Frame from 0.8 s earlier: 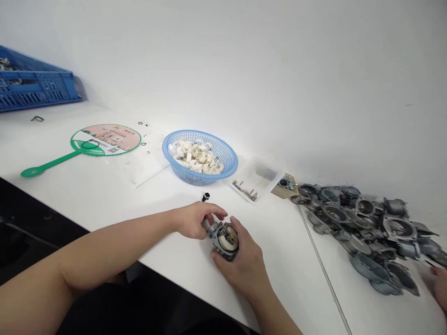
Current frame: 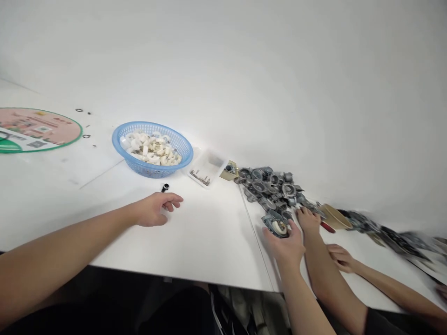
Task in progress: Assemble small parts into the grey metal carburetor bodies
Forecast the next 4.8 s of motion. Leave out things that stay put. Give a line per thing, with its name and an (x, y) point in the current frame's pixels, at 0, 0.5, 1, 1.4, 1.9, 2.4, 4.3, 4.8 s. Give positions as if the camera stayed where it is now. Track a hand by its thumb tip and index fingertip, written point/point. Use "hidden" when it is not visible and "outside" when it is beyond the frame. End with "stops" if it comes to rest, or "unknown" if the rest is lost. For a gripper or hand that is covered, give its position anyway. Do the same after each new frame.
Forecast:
grey metal carburetor body with white float: (277, 224) (284, 231) (283, 230) hidden hidden hidden hidden hidden
left hand: (164, 220)/(181, 202) (166, 223)/(180, 205) (173, 210)/(178, 202) (171, 201)/(182, 199) (161, 181)/(163, 184) (162, 183)/(162, 185) (168, 180)/(168, 178) (168, 180)/(167, 179)
right hand: (265, 226)/(287, 220) (276, 231)/(297, 231) (209, 221)/(216, 206) (175, 195)/(171, 194) (195, 189)/(194, 189) (195, 190)/(194, 190) unknown

